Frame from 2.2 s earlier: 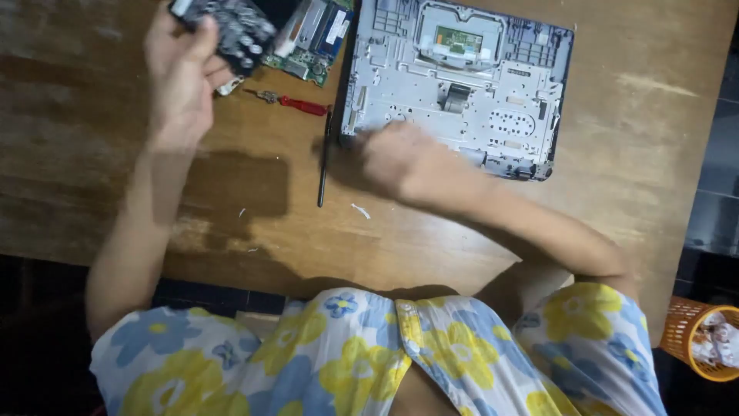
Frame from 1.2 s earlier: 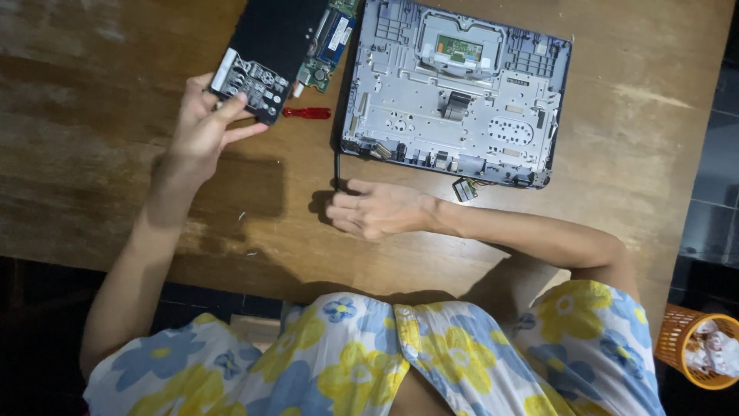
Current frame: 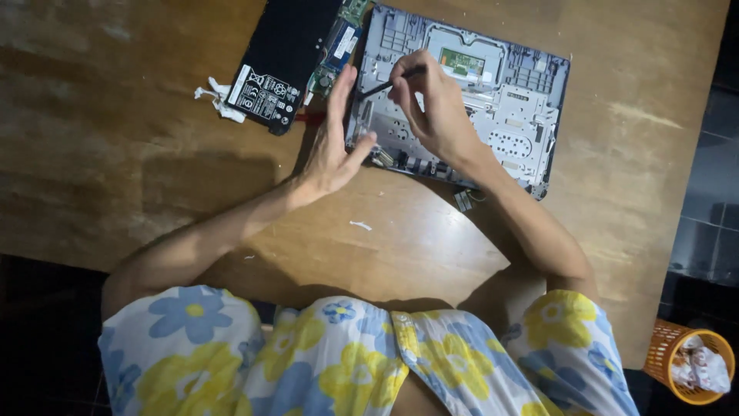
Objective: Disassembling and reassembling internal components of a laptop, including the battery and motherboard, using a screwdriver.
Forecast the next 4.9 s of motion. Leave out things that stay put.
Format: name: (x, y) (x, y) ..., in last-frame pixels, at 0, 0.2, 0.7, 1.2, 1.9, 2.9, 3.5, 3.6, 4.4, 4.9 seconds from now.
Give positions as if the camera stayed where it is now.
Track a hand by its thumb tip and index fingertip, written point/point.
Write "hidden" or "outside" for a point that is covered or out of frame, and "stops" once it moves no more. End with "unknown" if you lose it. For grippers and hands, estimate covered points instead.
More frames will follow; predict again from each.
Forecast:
thin black brush: (393, 83) (388, 85) (408, 48) (383, 63) (393, 17) outside outside outside outside (427, 5)
left hand: (373, 133)/(341, 72) (378, 138)/(340, 73) (372, 135)/(343, 75) (373, 135)/(342, 75) (372, 136)/(348, 75) (372, 137)/(353, 77) (371, 137)/(357, 78) (372, 137)/(358, 78) stops
right hand: (399, 80)/(398, 80) (399, 75)/(396, 77) (420, 33)/(419, 38) (390, 52)/(388, 62) (407, 5)/(400, 15) outside outside outside outside outside/(431, 1)

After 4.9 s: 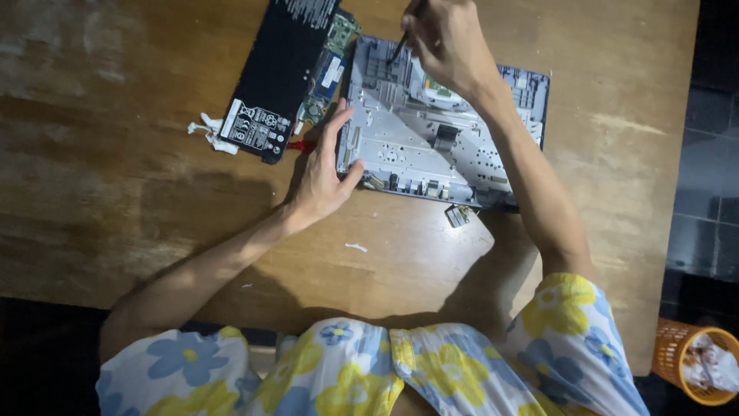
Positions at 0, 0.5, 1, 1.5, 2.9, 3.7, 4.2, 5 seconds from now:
thin black brush: (405, 35) (409, 47) (402, 35) (392, 27) (434, 47) (469, 25) (501, 36) (523, 47)
left hand: (361, 160)/(348, 109) (361, 160)/(344, 108) (363, 161)/(341, 106) (363, 160)/(341, 105) (361, 161)/(348, 110) (363, 158)/(354, 113) (368, 158)/(364, 123) (366, 158)/(375, 147)
right hand: (408, 13)/(409, 31) (411, 17)/(415, 31) (411, 15)/(409, 32) (389, 26)/(393, 42) (436, 31)/(432, 46) (475, 20)/(466, 27) (514, 18)/(509, 30) (532, 38)/(527, 42)

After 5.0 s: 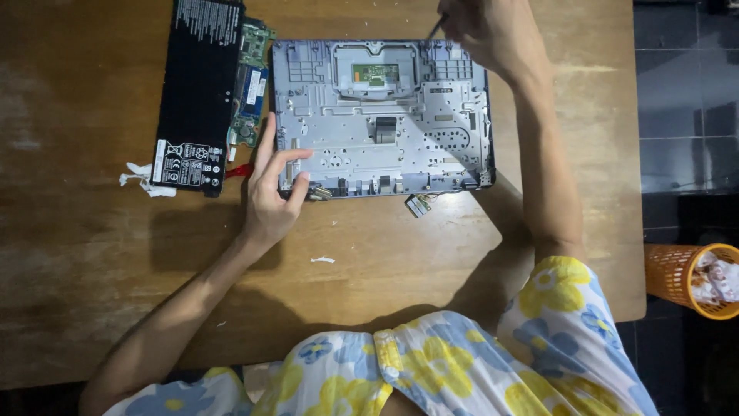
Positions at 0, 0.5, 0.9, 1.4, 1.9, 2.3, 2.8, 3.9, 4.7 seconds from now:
thin black brush: (441, 21) (441, 28) (447, 13) (453, 22) (467, 37) (483, 49) (487, 54) (465, 41) (454, 57)
right hand: (448, 9)/(444, 14) (449, 9)/(445, 23) outside/(455, 5) (466, 10)/(460, 18) (486, 22)/(496, 27) (486, 20)/(491, 52) (494, 30)/(496, 59) (478, 29)/(480, 60) (448, 50)/(449, 67)

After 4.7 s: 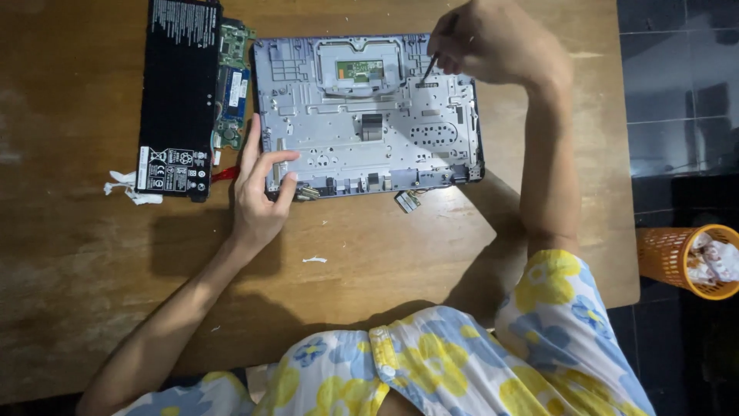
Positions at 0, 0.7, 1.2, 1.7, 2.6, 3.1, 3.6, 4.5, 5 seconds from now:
flat black laptop battery: (179, 97) (179, 97) (179, 97) (179, 97) (183, 102) (181, 99) (243, 113) (273, 115) (166, 130)
thin black brush: (439, 51) (413, 29) (383, 39) (359, 45) (367, 53) (385, 70) (307, 126) (395, 57) (290, 188)
left hand: (292, 173)/(298, 162) (293, 174)/(299, 162) (293, 175)/(299, 163) (293, 174)/(298, 164) (192, 124)/(145, 93) (183, 94)/(142, 80) (202, 78)/(204, 77) (231, 95)/(227, 101) (110, 119)/(243, 66)
right hand: (433, 43)/(434, 61) (420, 27)/(407, 36) (385, 29)/(387, 54) (359, 48)/(348, 50) (368, 53)/(364, 55) (388, 60)/(383, 65) (281, 143)/(272, 143) (407, 63)/(384, 60) (326, 189)/(305, 191)

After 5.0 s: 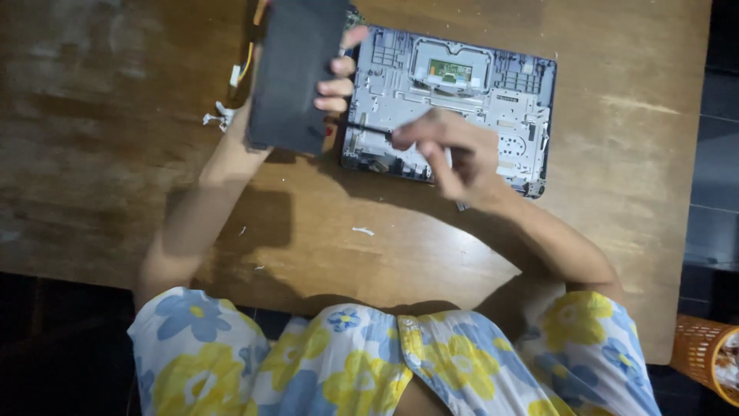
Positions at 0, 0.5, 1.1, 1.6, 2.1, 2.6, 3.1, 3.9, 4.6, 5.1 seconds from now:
flat black laptop battery: (297, 67) (366, 80) (293, 70) (309, 83) (316, 85) (451, 62) (486, 50) (467, 67) (456, 74) (459, 72)
thin black brush: (390, 134) (405, 132) (446, 44) (443, 45) (444, 52) (521, 67) (602, 82) (566, 97) (584, 69) (582, 93)
left hand: (263, 44)/(367, 33) (333, 33)/(420, 79) (249, 32)/(346, 53) (269, 52)/(358, 73) (277, 59)/(359, 83) (452, 78)/(460, 33) (405, 27)/(400, 18) (379, 56)/(399, 24) (382, 56)/(392, 37) (411, 81)/(415, 41)
right hand: (422, 141)/(400, 141) (416, 134)/(401, 150) (450, 34)/(437, 46) (443, 39)/(434, 52) (443, 43)/(439, 54) outside/(526, 32) (583, 57)/(580, 62) (546, 74)/(545, 81) (550, 80)/(557, 74) (550, 104)/(547, 100)

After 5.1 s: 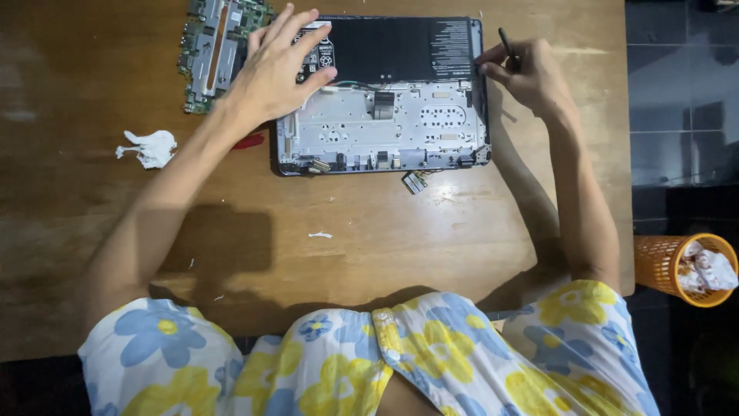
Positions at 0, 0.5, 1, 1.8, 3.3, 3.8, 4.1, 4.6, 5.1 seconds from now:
thin black brush: (508, 51) (508, 58) (503, 61) (440, 91) (315, 123) (290, 105) (286, 51) (276, 6) hidden
left hand: (332, 70)/(328, 25) (347, 92)/(331, 27) (347, 89)/(339, 29) (400, 194)/(391, 142) (387, 191)/(389, 156) (389, 188)/(388, 149) stops
right hand: (480, 68)/(477, 64) (477, 86)/(478, 71) (483, 70)/(477, 63) (444, 82)/(434, 99) (307, 127)/(331, 150) (276, 101)/(284, 118) (277, 47)/(282, 59) outside/(275, 10) outside

